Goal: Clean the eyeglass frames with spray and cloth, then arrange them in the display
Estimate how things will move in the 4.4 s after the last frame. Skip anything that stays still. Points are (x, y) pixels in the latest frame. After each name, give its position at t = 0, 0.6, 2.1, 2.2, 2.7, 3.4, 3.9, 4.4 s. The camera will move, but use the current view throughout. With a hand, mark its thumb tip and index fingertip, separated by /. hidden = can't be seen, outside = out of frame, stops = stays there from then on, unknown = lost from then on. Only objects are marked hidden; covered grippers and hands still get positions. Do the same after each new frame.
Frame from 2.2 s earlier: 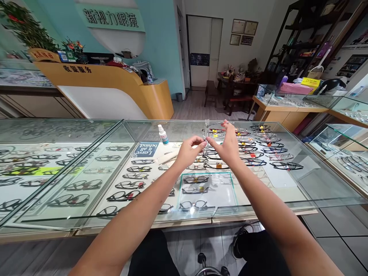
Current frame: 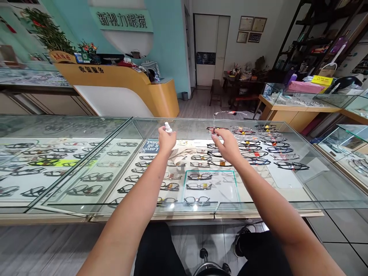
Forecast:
small white spray bottle: (168, 131) (189, 131) (204, 141) (195, 135) (173, 131) (176, 131) stops
beige cleaning cloth: (178, 157) (178, 157) (178, 157) (178, 157) (178, 157) (178, 157) (185, 152) (192, 143)
left hand: (177, 132)/(170, 127) (187, 118)/(191, 132) (206, 131)/(202, 145) (196, 125)/(195, 136) (176, 134)/(175, 132) (192, 146)/(191, 143) (189, 143)/(188, 144) (191, 132)/(188, 136)
right hand: (212, 136)/(209, 132) (212, 135)/(208, 135) (214, 129)/(207, 134) stops

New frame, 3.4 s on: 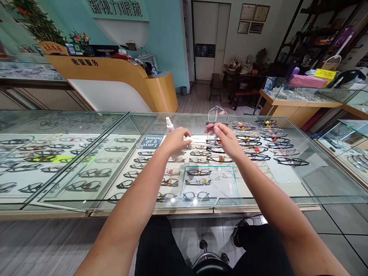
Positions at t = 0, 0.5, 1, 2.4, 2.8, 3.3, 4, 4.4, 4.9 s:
beige cleaning cloth: (181, 151) (181, 148) (187, 139) (208, 143) (212, 142) (212, 143) (212, 136) (209, 140) (212, 139)
left hand: (190, 141)/(189, 139) (187, 139)/(186, 140) (188, 127)/(185, 132) (212, 130)/(201, 129) (213, 131)/(213, 134) (215, 136)/(215, 142) (218, 134)/(215, 132) (209, 129)/(207, 139) (221, 141)/(218, 135)
right hand: (212, 125)/(206, 130) (212, 125)/(206, 130) (213, 125)/(206, 129) (213, 126)/(206, 129) (215, 124)/(206, 128) (216, 123)/(207, 128) (212, 125)/(202, 126) (210, 127)/(197, 130) (216, 121)/(206, 125)

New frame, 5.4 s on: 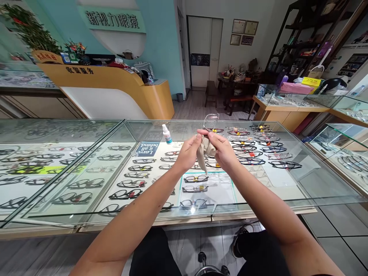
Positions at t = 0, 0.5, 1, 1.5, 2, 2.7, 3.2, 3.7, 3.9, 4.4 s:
clear-framed eyeglasses: (210, 128) (202, 138) (200, 141) (201, 141) (200, 144) (201, 141) (201, 143) (202, 140) (202, 140) (201, 143)
beige cleaning cloth: (204, 151) (194, 142) (197, 143) (199, 144) (196, 151) (200, 147) (196, 150) (201, 143) (201, 145) (199, 150)
left hand: (202, 133)/(204, 145) (185, 119)/(193, 129) (194, 128)/(197, 137) (203, 138)/(201, 135) (202, 130)/(197, 139) (205, 139)/(200, 137) (203, 132)/(198, 140) (201, 134)/(201, 132) (205, 138)/(200, 137) (197, 129)/(195, 140)
right hand: (206, 133)/(197, 135) (202, 139)/(197, 145) (200, 142)/(196, 150) (203, 141)/(199, 149) (197, 147)/(195, 156) (203, 139)/(201, 150) (200, 143)/(197, 155) (204, 137)/(201, 147) (204, 138)/(201, 149) (201, 140)/(200, 152)

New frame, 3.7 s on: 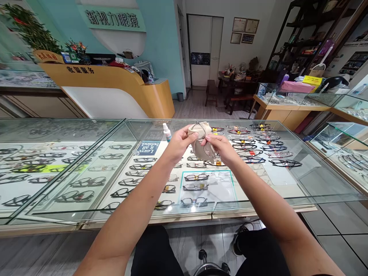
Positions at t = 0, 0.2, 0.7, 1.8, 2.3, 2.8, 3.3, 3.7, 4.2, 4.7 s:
clear-framed eyeglasses: (202, 139) (203, 139) (201, 142) (207, 131) (208, 130) (209, 138) (202, 128) (198, 125) stops
beige cleaning cloth: (202, 142) (201, 144) (199, 149) (190, 136) (180, 156) (177, 152) stops
left hand: (202, 133)/(201, 131) (206, 136)/(200, 135) (197, 127)/(196, 138) (179, 117)/(184, 123) (192, 139)/(191, 137) (211, 147)/(203, 127) (201, 132)/(186, 121) (195, 127)/(179, 119) stops
right hand: (204, 135)/(202, 145) (204, 137)/(202, 148) (202, 139)/(200, 151) (209, 131)/(205, 142) (215, 127)/(211, 140) (211, 138)/(215, 152) (232, 132)/(234, 120) (224, 140)/(229, 127) (220, 141)/(228, 131) (217, 131)/(223, 130)

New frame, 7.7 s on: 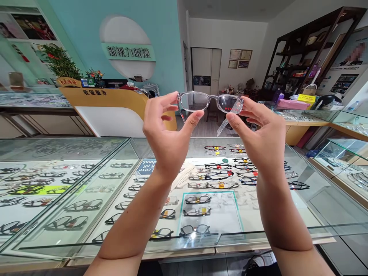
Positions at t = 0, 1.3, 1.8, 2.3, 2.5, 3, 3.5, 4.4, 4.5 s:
left hand: (203, 112)/(179, 95) (207, 112)/(188, 101) (209, 117)/(180, 95) (209, 120)/(180, 94) (210, 117)/(181, 93) (210, 118)/(181, 94) (212, 119)/(179, 92) (201, 119)/(165, 88) (200, 119)/(164, 87)
right hand: (230, 121)/(235, 98) (233, 113)/(242, 90) (232, 114)/(240, 84) (228, 115)/(239, 86) (228, 115)/(242, 83) (229, 116)/(242, 85) (231, 114)/(244, 81) (223, 118)/(234, 91) (224, 118)/(235, 89)

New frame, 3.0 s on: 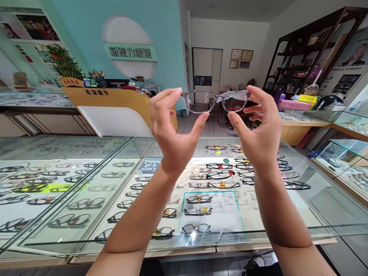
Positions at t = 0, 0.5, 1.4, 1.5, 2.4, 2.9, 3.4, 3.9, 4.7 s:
clear-framed eyeglasses: (217, 100) (216, 100) (209, 101) (210, 101) (211, 105) (213, 104) (214, 104) (216, 106) (218, 108)
left hand: (213, 117)/(184, 93) (215, 119)/(182, 91) (203, 119)/(169, 88) (203, 119)/(168, 87) (205, 119)/(165, 89) (208, 117)/(173, 89) (210, 121)/(176, 89) (210, 122)/(176, 88) (211, 121)/(183, 89)
right hand: (231, 115)/(244, 85) (233, 114)/(247, 81) (226, 117)/(236, 91) (226, 117)/(237, 89) (248, 102)/(238, 98) (248, 102)/(242, 97) (251, 104)/(244, 95) (253, 105)/(245, 91) (253, 106)/(244, 94)

